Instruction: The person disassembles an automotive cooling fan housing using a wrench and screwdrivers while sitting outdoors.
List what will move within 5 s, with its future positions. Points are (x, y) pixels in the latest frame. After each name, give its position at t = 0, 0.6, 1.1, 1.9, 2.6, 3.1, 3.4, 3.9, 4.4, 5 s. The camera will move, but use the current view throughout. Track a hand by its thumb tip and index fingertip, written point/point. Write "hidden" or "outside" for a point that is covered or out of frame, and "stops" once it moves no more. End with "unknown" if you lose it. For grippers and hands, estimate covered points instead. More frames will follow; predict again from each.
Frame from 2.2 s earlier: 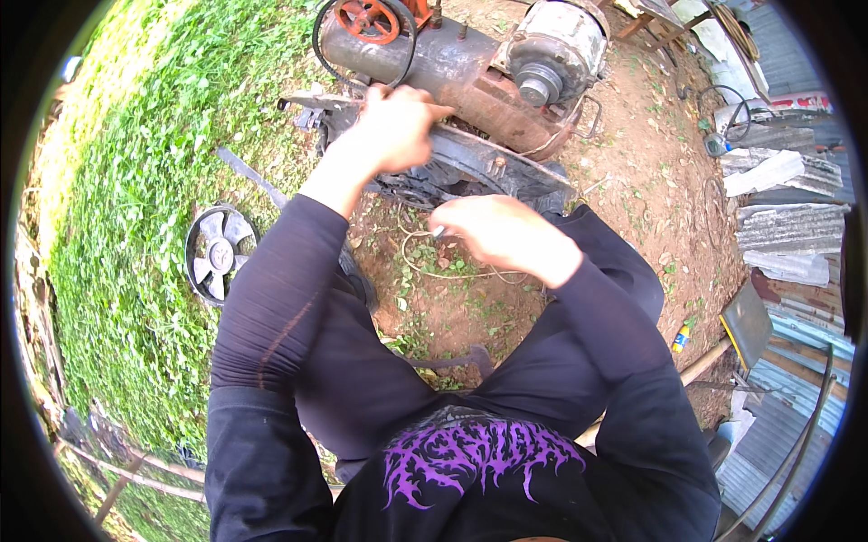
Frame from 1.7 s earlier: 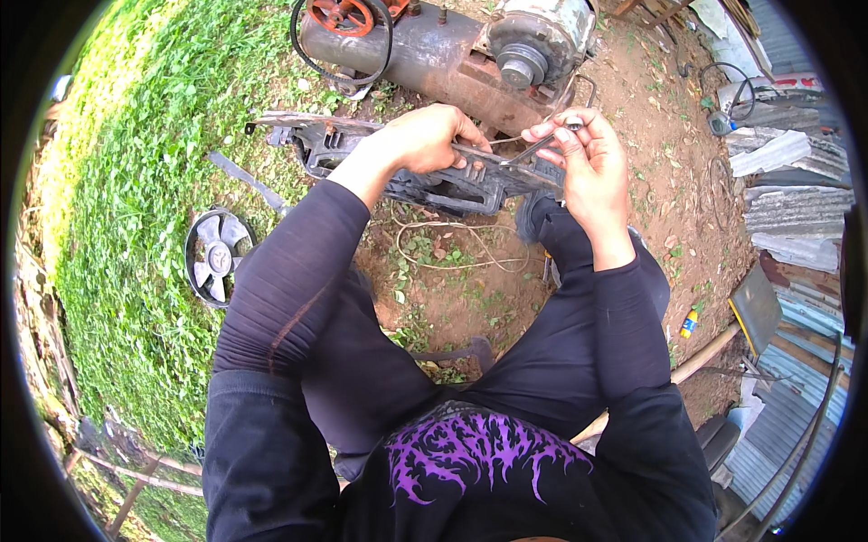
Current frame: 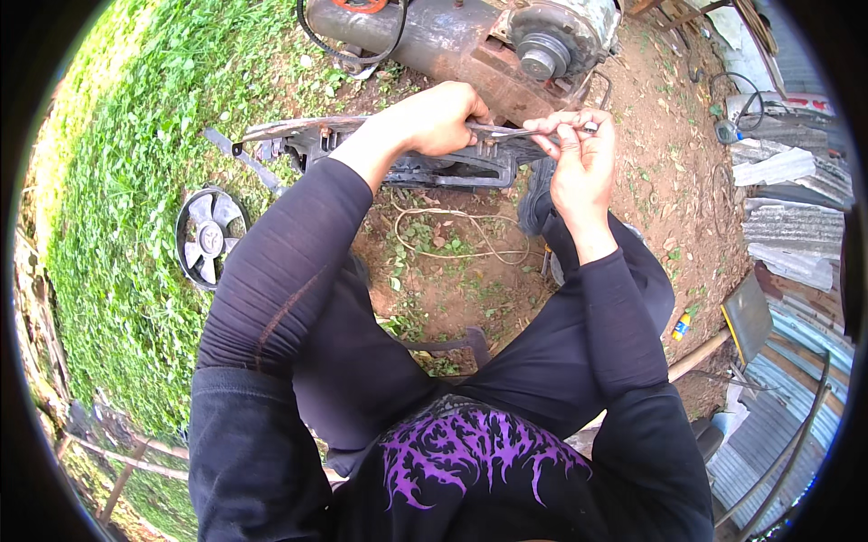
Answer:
metal socket wrench: (536, 131) (498, 132) (470, 181) (465, 182) (461, 191) (517, 155) (521, 147) (517, 135) (514, 135) (509, 135)
left hand: (470, 141)/(483, 128) (474, 144)/(479, 139) (468, 155)/(490, 140) (462, 168)/(485, 155) (463, 166)/(484, 151) (467, 160)/(484, 146) (469, 152)/(482, 139) (467, 150)/(485, 136) (469, 144)/(478, 134) (475, 151)/(485, 136)
right hand: (562, 125)/(568, 117) (511, 136)/(498, 119) (461, 228)/(456, 216) (408, 238)/(425, 237) (418, 242)/(441, 246) (538, 160)/(546, 188) (585, 124)/(590, 156) (564, 111)/(573, 144) (496, 109)/(515, 138) (524, 127)/(514, 147)

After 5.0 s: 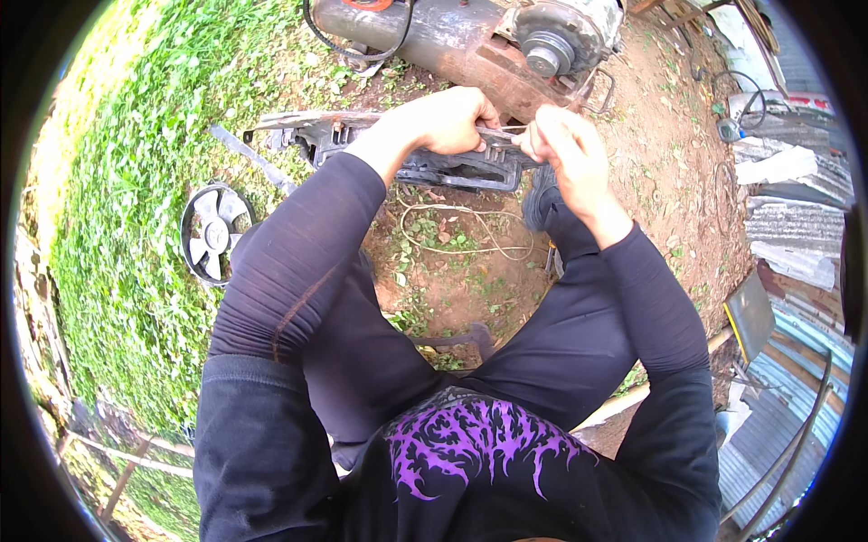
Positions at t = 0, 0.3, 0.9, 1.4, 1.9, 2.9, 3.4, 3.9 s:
black radiator fan and shroud assembly: (407, 149) (418, 150) (401, 187) (405, 200) (407, 172) (444, 146) (404, 137) (411, 131)
metal socket wrench: (515, 130) (544, 191) hidden hidden hidden hidden hidden hidden
left hand: (481, 147)/(491, 132) (475, 143)/(492, 133) (453, 202)/(462, 188) (428, 255)/(445, 240) (438, 194)/(459, 181) (387, 127)/(376, 91) (284, 122)/(280, 116) (289, 104)/(284, 98)
right hand: (530, 122)/(519, 141) (501, 180)/(529, 196) (524, 216)/(524, 195) (512, 268)/(515, 246) (493, 183)/(495, 168) (521, 127)/(518, 115) (527, 120)/(528, 108) (555, 136)/(552, 122)

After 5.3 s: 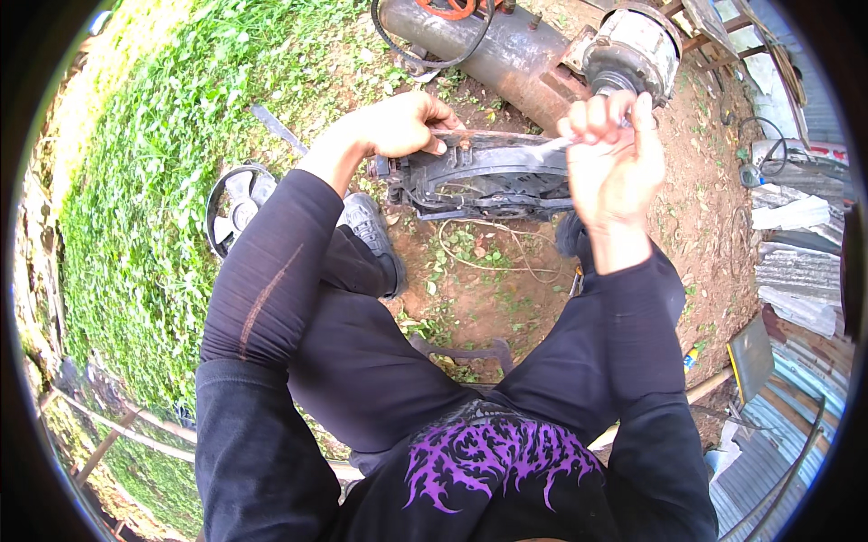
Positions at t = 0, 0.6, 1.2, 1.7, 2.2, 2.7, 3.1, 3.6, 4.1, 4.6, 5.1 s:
metal socket wrench: (570, 140) (491, 129) (498, 125) hidden hidden hidden hidden (449, 177) (452, 176) (459, 187) (502, 172)
left hand: (440, 150)/(459, 138) (460, 132)/(471, 128) (460, 125)/(468, 129) (435, 128)/(457, 130) (457, 132)/(459, 138) (436, 122)/(446, 126) (393, 160)/(402, 146) (400, 171)/(423, 148) (402, 169)/(440, 136) (402, 174)/(443, 145) (393, 165)/(445, 149)
right hand: (642, 96)/(616, 120) (551, 83)/(556, 123) (549, 70)/(557, 105) (423, 82)/(460, 103) (445, 80)/(477, 109) (425, 93)/(413, 94) (384, 136)/(382, 146) (400, 225)/(408, 221) (398, 236)/(405, 230) (420, 255)/(415, 246) (540, 168)/(551, 168)

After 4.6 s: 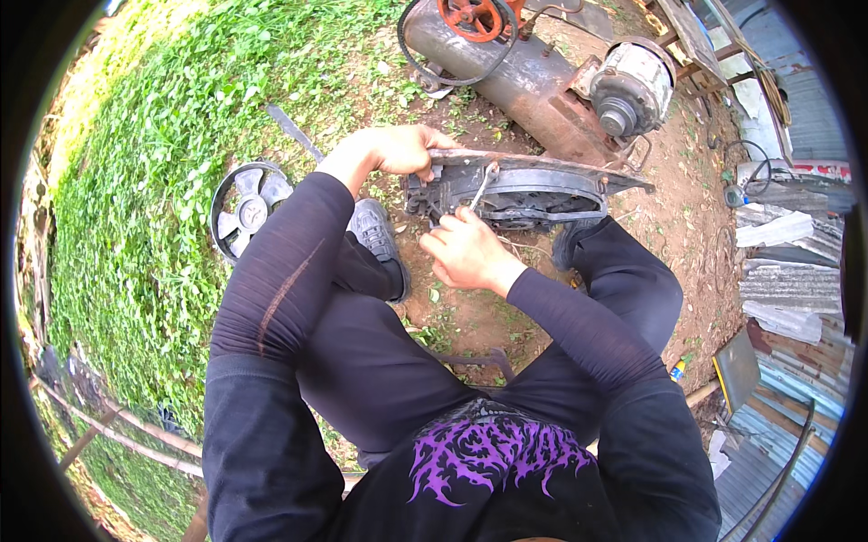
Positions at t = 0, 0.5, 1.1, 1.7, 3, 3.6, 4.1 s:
metal socket wrench: (479, 195) (527, 179) (550, 172) (573, 166) (533, 146) (541, 161) (531, 154)
left hand: (427, 179)/(464, 156) (421, 169)/(467, 160) (425, 175)/(430, 167) (445, 171)/(491, 154) (453, 168)/(491, 158) stops
right hand: (438, 256)/(435, 247) (560, 177)/(570, 177) (427, 156)/(436, 148) (574, 153)/(600, 127) (580, 126)/(585, 124) (595, 158)/(596, 163) (581, 140)/(583, 147)

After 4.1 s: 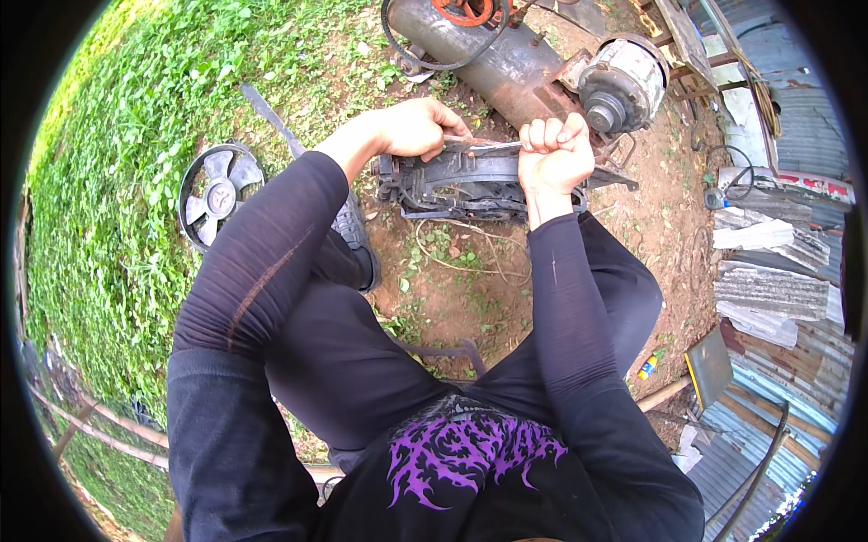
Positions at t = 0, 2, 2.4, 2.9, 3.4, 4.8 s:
black radiator fan and shroud assembly: (481, 183) (492, 186) (492, 180) (495, 177) (498, 182) (459, 175)
metal socket wrench: (513, 145) hidden (449, 166) (470, 248) hidden hidden
left hand: (429, 149)/(469, 145) (446, 153)/(449, 155) (418, 149)/(463, 143) (427, 135)/(468, 133) (406, 151)/(435, 129) (345, 73)/(339, 78)
right hand: (567, 133)/(568, 141) (417, 141)/(444, 157) (388, 226)/(402, 224) (424, 282)/(427, 279) (520, 155)/(525, 141) (514, 189)/(518, 150)

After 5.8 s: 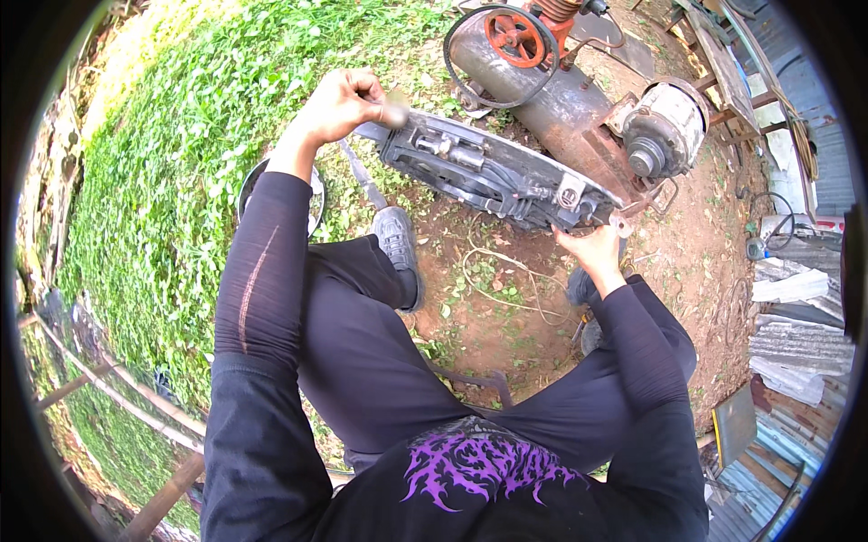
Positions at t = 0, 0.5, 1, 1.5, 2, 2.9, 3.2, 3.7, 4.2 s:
black radiator fan and shroud assembly: (488, 169) (495, 181) (503, 176) (510, 174) (523, 177) (529, 168) (529, 165) (542, 161) (532, 167)
left hand: (400, 120)/(382, 110) (452, 119)/(430, 104) (479, 127)/(448, 108) (507, 129)/(477, 107) (531, 138)/(504, 111) (502, 56)/(498, 59) (495, 58)/(492, 68) (483, 63)/(481, 61) (454, 68)/(453, 72)
right hand: (558, 225)/(576, 203) (560, 301)/(570, 292) (544, 176)/(550, 158) (557, 166)/(566, 161) (568, 158)/(576, 146) (584, 155)/(596, 159) (597, 156)/(600, 151) (600, 201)/(603, 164) (582, 208)/(584, 174)

